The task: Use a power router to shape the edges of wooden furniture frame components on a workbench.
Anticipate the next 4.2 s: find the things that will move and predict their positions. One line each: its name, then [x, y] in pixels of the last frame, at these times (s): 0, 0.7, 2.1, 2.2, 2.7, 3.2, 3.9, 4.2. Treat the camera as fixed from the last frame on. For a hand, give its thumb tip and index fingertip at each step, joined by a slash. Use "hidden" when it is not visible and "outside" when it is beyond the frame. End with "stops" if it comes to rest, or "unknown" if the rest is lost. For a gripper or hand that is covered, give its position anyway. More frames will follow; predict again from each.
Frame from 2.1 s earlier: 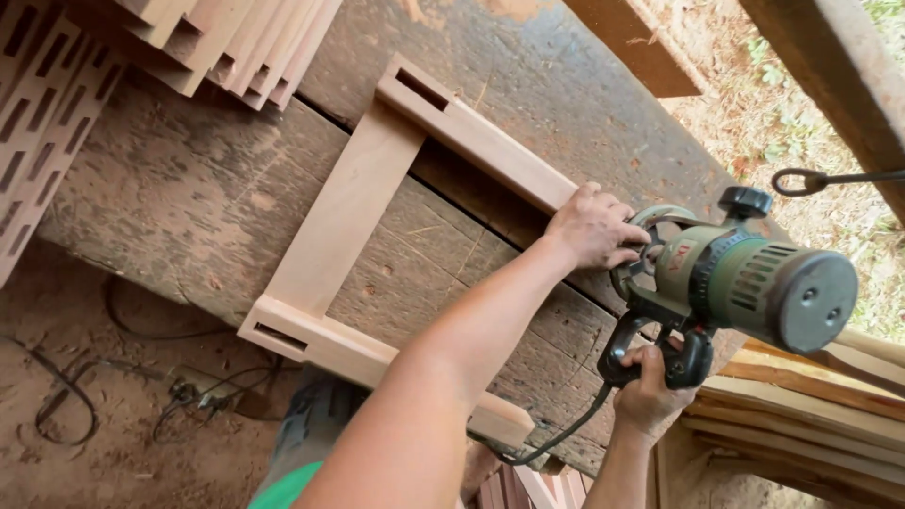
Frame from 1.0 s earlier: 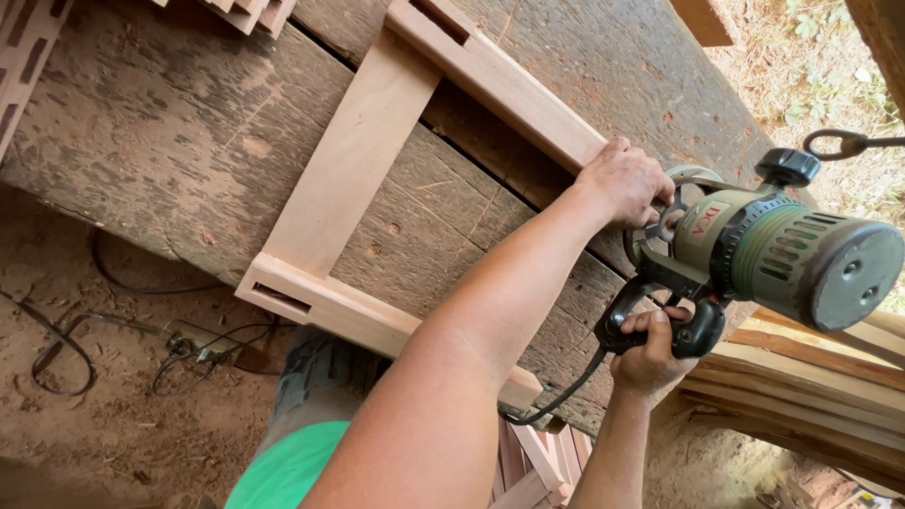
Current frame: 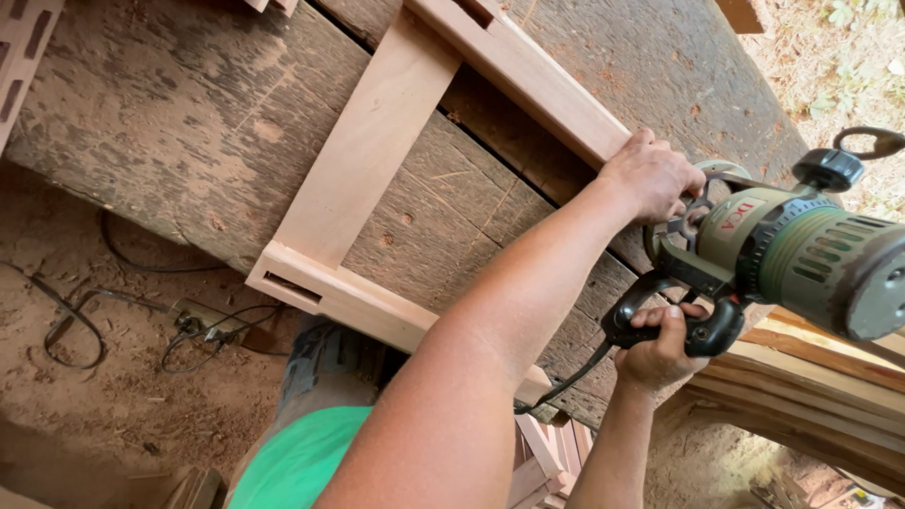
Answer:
green power router: [775, 247] [807, 226] [660, 422] [657, 422] [645, 420] [644, 421] [660, 382] [661, 385]
U-shaped wooden frame: [371, 139] [367, 144] outside outside outside [409, 424] [376, 256] [361, 249]
left hand: [684, 211]/[695, 197] [699, 191]/[699, 153] outside outside [699, 454]/[767, 460] [879, 413]/[833, 416] [885, 360]/outside [858, 356]/outside
right hand: [676, 309]/[693, 307] [722, 298]/[749, 291] [604, 476]/[610, 453] [598, 473]/[606, 453] [586, 463]/[591, 452] [568, 473]/[588, 455] [598, 432]/[609, 429] [596, 430]/[609, 428]

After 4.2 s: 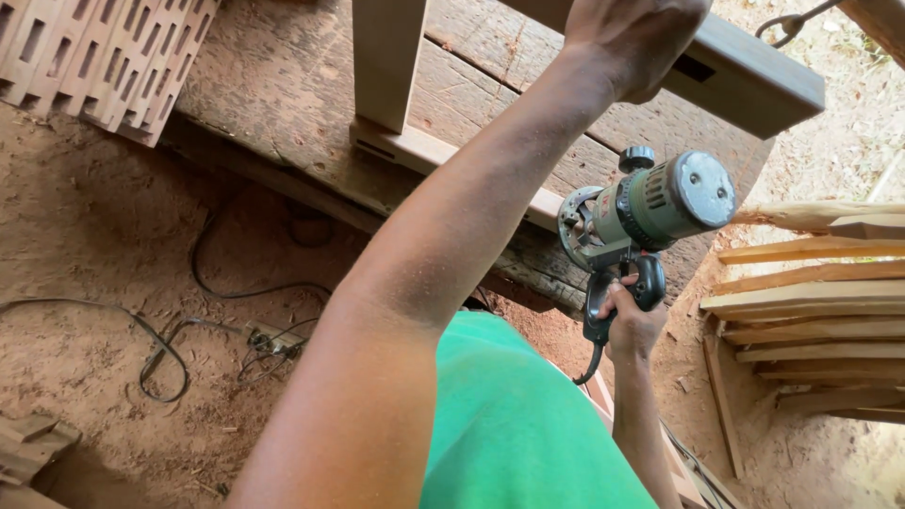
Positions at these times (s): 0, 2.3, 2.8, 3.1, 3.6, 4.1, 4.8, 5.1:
green power router: [643, 215] [647, 189] [652, 198] [653, 201] [657, 260] [663, 285] [691, 305] [694, 307]
U-shaped wooden frame: [387, 57] [373, 73] [374, 56] [375, 45] [376, 27] [396, 11] [443, 49] [448, 64]
left hand: [667, 35]/[679, 13] [689, 34]/[682, 19] unknown
right hand: [615, 288]/[624, 281] [617, 264]/[626, 254] [614, 274]/[624, 266] [613, 279]/[625, 270] [629, 334]/[642, 319] [642, 353]/[646, 347] [665, 372]/[669, 364] [670, 380]/[672, 373]

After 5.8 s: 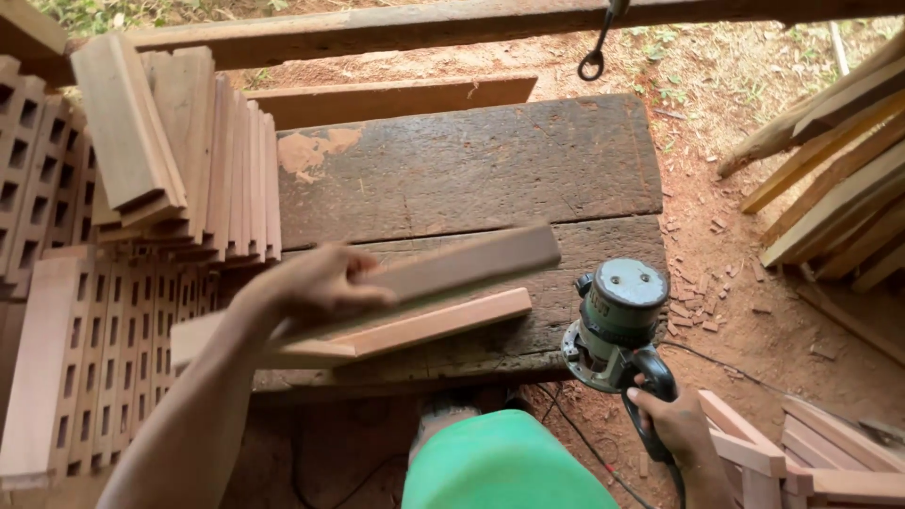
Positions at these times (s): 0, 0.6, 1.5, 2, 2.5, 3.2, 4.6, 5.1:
green power router: [618, 322] [593, 319] [525, 261] [518, 257] [516, 257] [515, 256] [507, 246] [516, 247]
U-shaped wooden frame: [276, 346] [264, 299] [281, 306] stops
left hand: [393, 304]/[371, 302] [374, 183]/[365, 202] [361, 181]/[362, 190] [375, 183]/[367, 180] [384, 180]/[370, 174] [379, 174]/[371, 172] [390, 174]/[378, 169] unknown
right hand: [636, 393]/[635, 385] [605, 390]/[610, 376] [550, 325]/[552, 316] [542, 321]/[544, 312] [538, 323]/[540, 314] [536, 322]/[539, 312] [526, 310]/[527, 297] [534, 319]/[537, 309]

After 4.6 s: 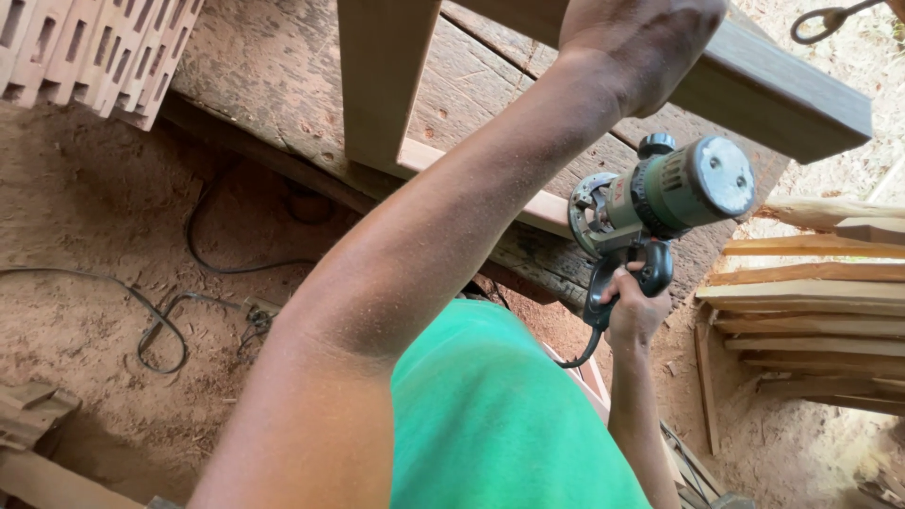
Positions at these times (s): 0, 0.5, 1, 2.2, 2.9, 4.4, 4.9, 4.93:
green power router: [658, 202] [662, 209] [665, 212] [652, 223] [651, 310] [629, 335] [633, 293] [635, 290]
U-shaped wooden frame: [382, 73] [384, 73] [387, 72] [389, 50] outside [434, 59] [432, 24] [430, 25]
right hand: [622, 273]/[633, 263] [620, 285]/[631, 278] [621, 287]/[633, 280] [604, 291]/[620, 279] [618, 370]/[620, 366] [590, 392]/[593, 391] [584, 362]/[602, 351] [585, 357]/[601, 346]

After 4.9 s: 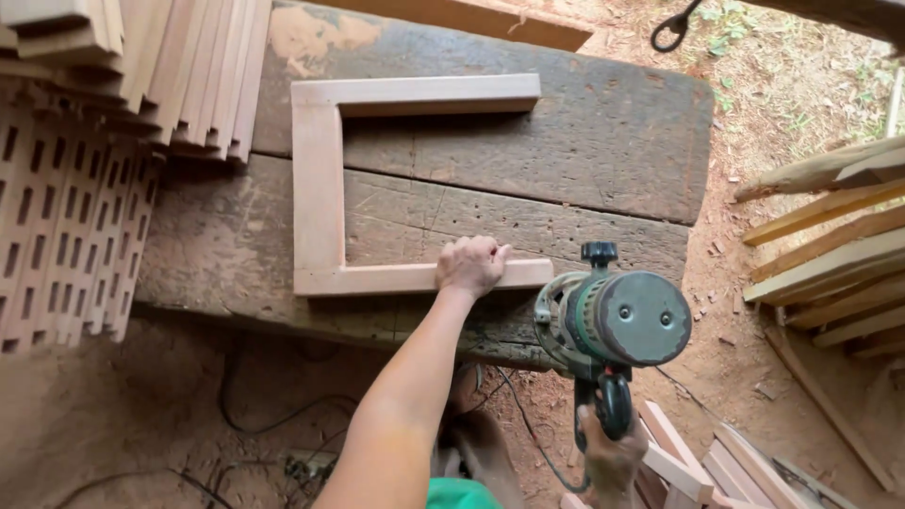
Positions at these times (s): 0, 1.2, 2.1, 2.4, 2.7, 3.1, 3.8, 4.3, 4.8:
green power router: [611, 325] [613, 274] [602, 263] [600, 257] [572, 234] [568, 229] [586, 163] [595, 140] [592, 125]
U-shaped wooden frame: [318, 189] [361, 244] [368, 242] [365, 242] [344, 227] [299, 195] [315, 221] [326, 244] [332, 256]
left hand: [507, 244]/[489, 261] [558, 278]/[559, 266] [550, 260]/[552, 256] [548, 255]/[546, 251] [526, 244]/[517, 233] [475, 241]/[472, 224] [486, 277]/[484, 282] [535, 165]/[535, 139] [537, 157]/[536, 148]
right hand: [587, 414]/[600, 397] [590, 356]/[601, 347] [582, 342]/[589, 333] [581, 335]/[587, 325] [561, 313]/[570, 294] [561, 309]/[571, 294] [571, 250]/[583, 236] [581, 216]/[587, 206] [576, 199]/[583, 192]

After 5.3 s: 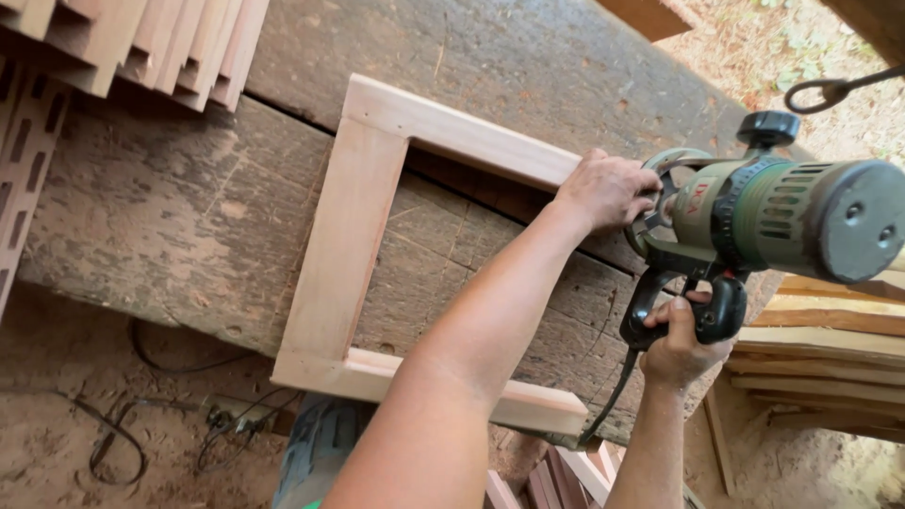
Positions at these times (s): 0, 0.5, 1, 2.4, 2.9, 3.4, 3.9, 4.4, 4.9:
green power router: [752, 219] [737, 224] [733, 207] [740, 214] [723, 260] [670, 411] [643, 396] [661, 401] [667, 407]
U-shaped wooden frame: [342, 238] [346, 227] [351, 224] [352, 215] [339, 217] [328, 226] [316, 255] [376, 224] [377, 217]
left hand: [651, 205]/[654, 189] [649, 203]/[655, 189] [651, 194]/[656, 183] [653, 198]/[654, 188] [648, 185]/[634, 120] [628, 203]/[618, 152] [532, 375]/[544, 356] [414, 347]/[428, 328] [446, 331]/[453, 322]
right hand: [683, 299]/[696, 295] [666, 295]/[680, 292] [673, 290]/[686, 280] [678, 297]/[694, 288] [663, 340]/[689, 322] [625, 484]/[635, 475] [598, 458]/[599, 447] [606, 455]/[609, 446] [618, 452]/[622, 447]

